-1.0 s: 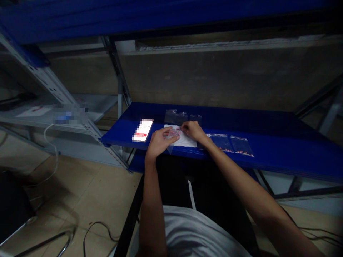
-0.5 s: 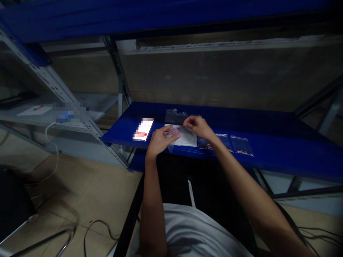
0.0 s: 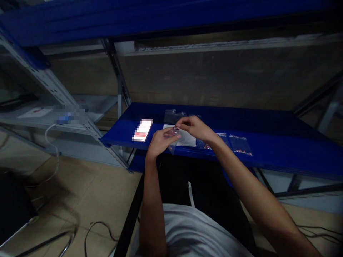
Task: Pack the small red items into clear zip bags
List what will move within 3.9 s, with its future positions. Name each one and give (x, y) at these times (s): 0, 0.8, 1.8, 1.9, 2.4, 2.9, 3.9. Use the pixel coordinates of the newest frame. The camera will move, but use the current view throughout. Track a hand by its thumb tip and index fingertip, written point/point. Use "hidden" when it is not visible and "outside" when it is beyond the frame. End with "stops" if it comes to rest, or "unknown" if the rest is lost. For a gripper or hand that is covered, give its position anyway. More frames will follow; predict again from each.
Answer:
right hand: (177, 126)/(175, 129) (182, 132)/(179, 133) (182, 126)/(178, 128) (185, 126)/(181, 128) (182, 130)/(179, 131) (181, 127)/(179, 129) (184, 135)/(182, 138)

